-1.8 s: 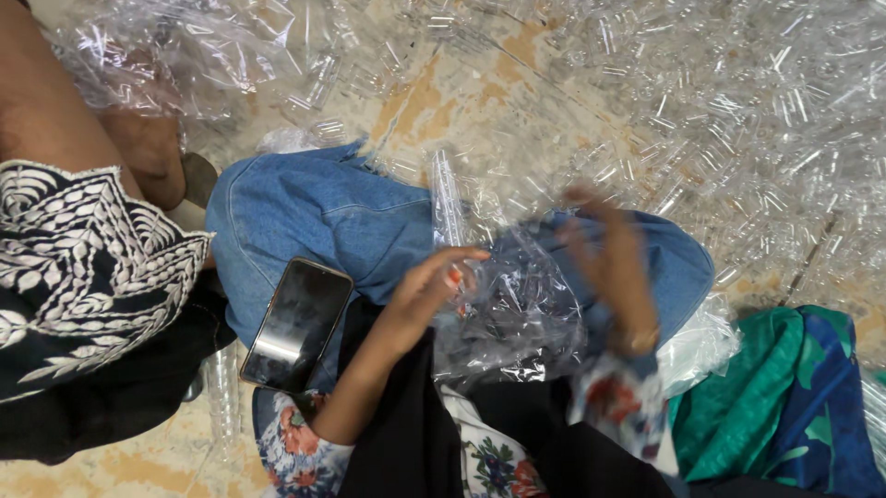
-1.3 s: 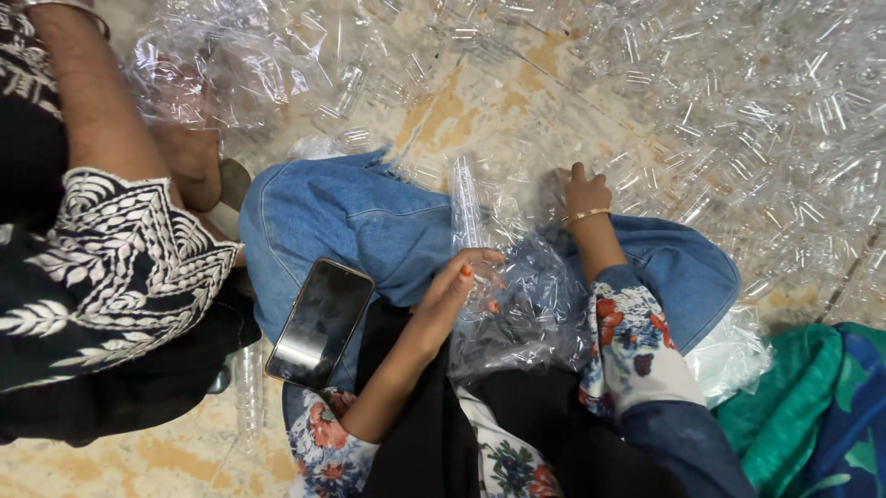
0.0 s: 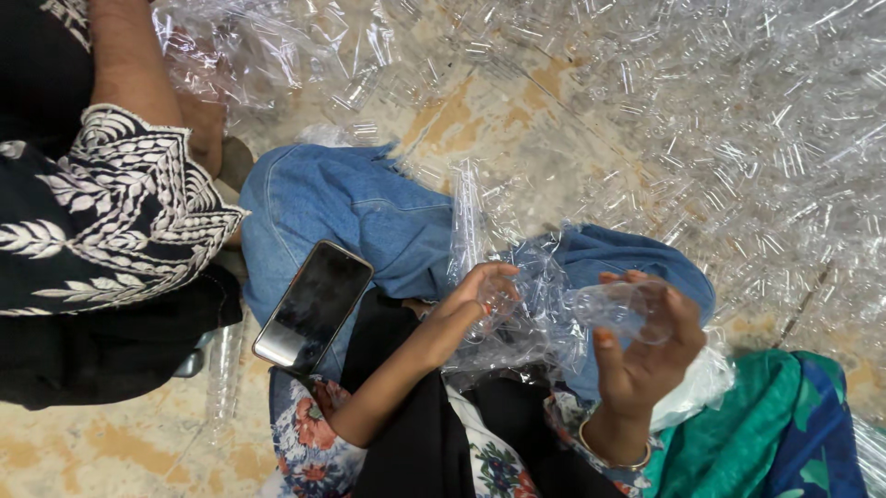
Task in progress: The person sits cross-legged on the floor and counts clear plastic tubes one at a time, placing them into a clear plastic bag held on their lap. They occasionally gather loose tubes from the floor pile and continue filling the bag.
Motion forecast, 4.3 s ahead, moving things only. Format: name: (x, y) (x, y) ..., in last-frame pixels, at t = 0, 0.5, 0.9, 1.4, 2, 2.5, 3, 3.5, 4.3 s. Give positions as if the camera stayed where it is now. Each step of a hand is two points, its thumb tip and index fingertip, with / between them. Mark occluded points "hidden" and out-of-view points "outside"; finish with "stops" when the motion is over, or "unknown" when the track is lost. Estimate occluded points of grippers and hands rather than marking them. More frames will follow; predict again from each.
stack of clear plastic tubes: (487, 318) (496, 337) (494, 336) (486, 343) (470, 369) (467, 370) (468, 373) (470, 361) (474, 363)
small clear plastic tube: (616, 310) (582, 286) (548, 296) (508, 316) hidden hidden hidden hidden hidden
small clear plastic tube: hidden hidden hidden hidden (543, 203) (601, 199) (490, 347) hidden hidden
small clear plastic tube: hidden hidden hidden hidden hidden hidden hidden (588, 192) (615, 281)
left hand: (486, 309)/(515, 270) (508, 322)/(529, 306) (507, 322)/(522, 306) (497, 326)/(516, 309) (477, 329)/(505, 336) (481, 338)/(503, 342) (485, 333)/(509, 341) (487, 319)/(511, 330) (496, 318)/(523, 325)
right hand: (596, 329)/(668, 296) (595, 310)/(636, 254) (568, 323)/(575, 257) (526, 324)/(499, 289) (540, 223)/(544, 195) (576, 203)/(625, 162) (506, 398)/(487, 341) (566, 216)/(584, 163) (643, 283)/(609, 262)

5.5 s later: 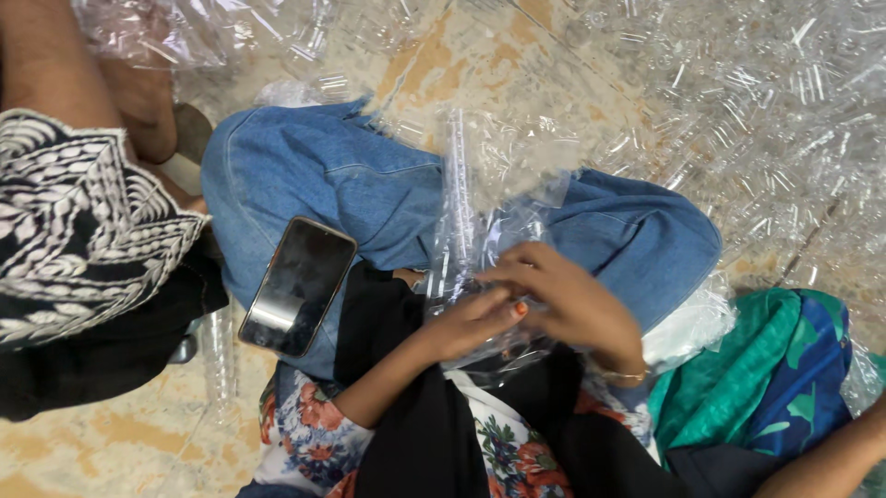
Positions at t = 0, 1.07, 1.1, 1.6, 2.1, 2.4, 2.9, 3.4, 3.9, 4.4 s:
stack of clear plastic tubes: (485, 336) (461, 314) (460, 313) (474, 319) (476, 318) (469, 317) (457, 312) (465, 317) stops
small clear plastic tube: hidden (618, 121) (622, 116) (536, 253) (543, 247) (510, 270) hidden hidden hidden hidden
small clear plastic tube: hidden hidden hidden hidden hidden hidden (578, 141) (542, 247) (526, 260) (519, 259)
left hand: (519, 308)/(533, 296) (490, 266)/(507, 267) (490, 265)/(508, 266) (498, 263)/(506, 248) (498, 272)/(518, 268) (506, 274)/(519, 248) (486, 258)/(509, 235) (504, 269)/(522, 249) (496, 253)/(531, 254) (504, 264)/(527, 253)
right hand: (515, 314)/(491, 271) (588, 130)/(611, 92) (591, 123)/(617, 83) (526, 281)/(532, 258) (561, 246)/(554, 215) (536, 305)/(503, 231) (570, 165)/(594, 109) (587, 263)/(550, 251) (648, 267)/(573, 184) (537, 275)/(532, 221)

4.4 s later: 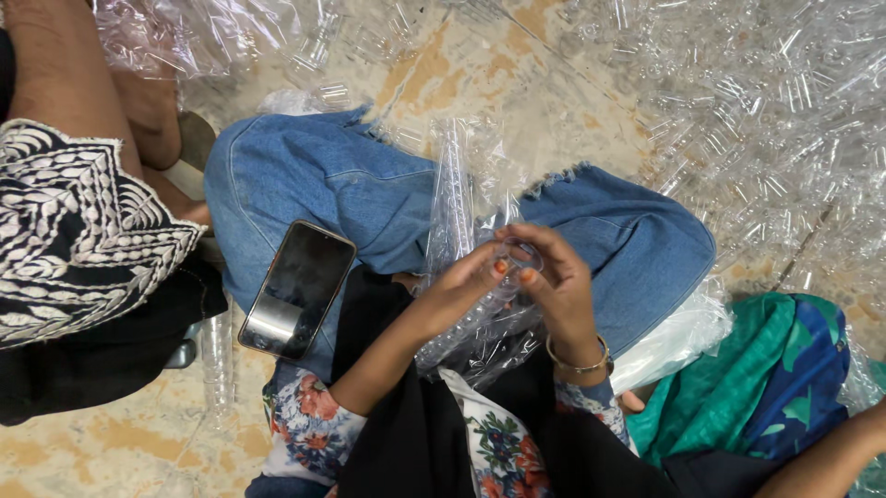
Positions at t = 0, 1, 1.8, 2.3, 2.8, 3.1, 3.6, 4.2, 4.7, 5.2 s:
clear plastic bag: (478, 235) (478, 235) (478, 235) (478, 235) (478, 235) (478, 235) (478, 235) (478, 235) (478, 235) (500, 251)
stack of clear plastic tubes: (468, 315) (454, 321) (447, 312) (446, 311) (445, 310) (445, 310) (453, 313) (364, 319) (346, 317) (736, 339)
small clear plastic tube: hidden (597, 205) (602, 218) (594, 207) (598, 203) (615, 195) (514, 245) hidden hidden hidden
left hand: (500, 265)/(523, 255) (502, 273)/(516, 269) (478, 261)/(498, 257) (475, 259)/(494, 252) (475, 257)/(494, 252) (475, 254)/(494, 251) (482, 260)/(507, 260) (298, 293)/(358, 271) (235, 310)/(336, 274) (495, 371)/(540, 327)
right hand: (532, 275)/(527, 223) (663, 201)/(638, 174) (614, 251)/(638, 194) (590, 230)/(627, 185) (591, 233)/(627, 179) (607, 194)/(636, 179) (525, 257)/(537, 199) (385, 392)/(406, 300) (386, 380)/(398, 303) (628, 352)/(672, 325)

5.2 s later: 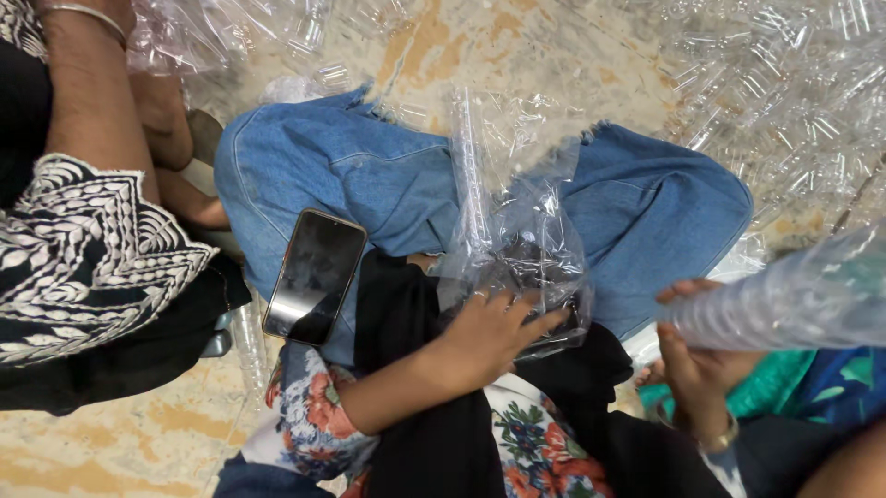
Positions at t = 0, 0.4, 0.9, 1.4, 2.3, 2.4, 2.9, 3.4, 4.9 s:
clear plastic bag: (519, 228) (515, 205) (530, 212) (545, 207) (552, 231) (552, 228) (552, 221) (537, 207) (523, 190)
stack of clear plastic tubes: (782, 304) (555, 350) (509, 219) (513, 175) (516, 192) (517, 192) (510, 183) stops
stack of clear plastic tubes: (468, 173) (468, 168) (479, 182) (482, 175) (487, 193) (486, 193) (484, 183) stops
left hand: (522, 350)/(566, 304) (496, 290)/(502, 282) (555, 345)/(600, 312) (571, 346)/(625, 299) (571, 369)/(626, 349) (574, 375)/(631, 347) (585, 363)/(640, 323) (576, 313)/(585, 290) (474, 209)/(495, 203)
right hand: (661, 324)/(709, 293) (578, 399)/(599, 358) (519, 274)/(534, 241) (516, 279)/(521, 244) (532, 233)/(541, 187) (532, 265)/(539, 211) (510, 276)/(527, 214) (558, 391)/(534, 337) outside

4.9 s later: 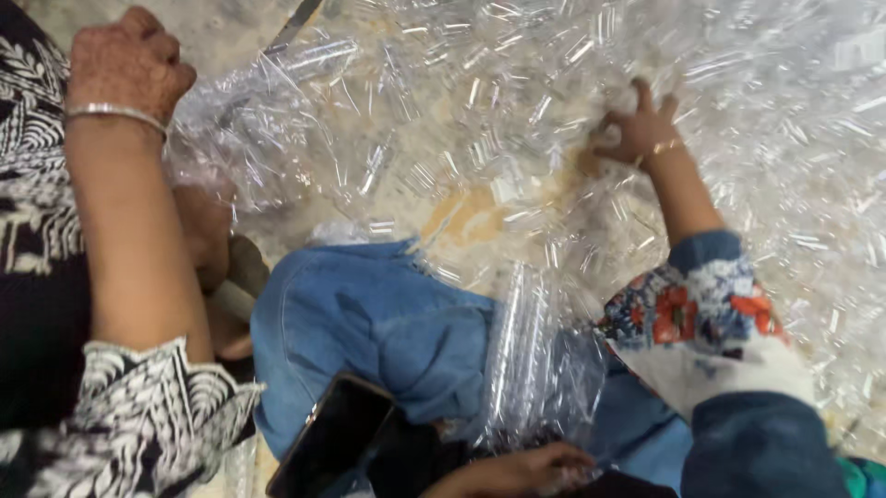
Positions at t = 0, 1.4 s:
clear plastic bag: (543, 367) (531, 392)
left hand: (491, 383)/(512, 370) (477, 344)/(461, 309)
right hand: (583, 156)/(592, 120) (509, 244)/(504, 208)

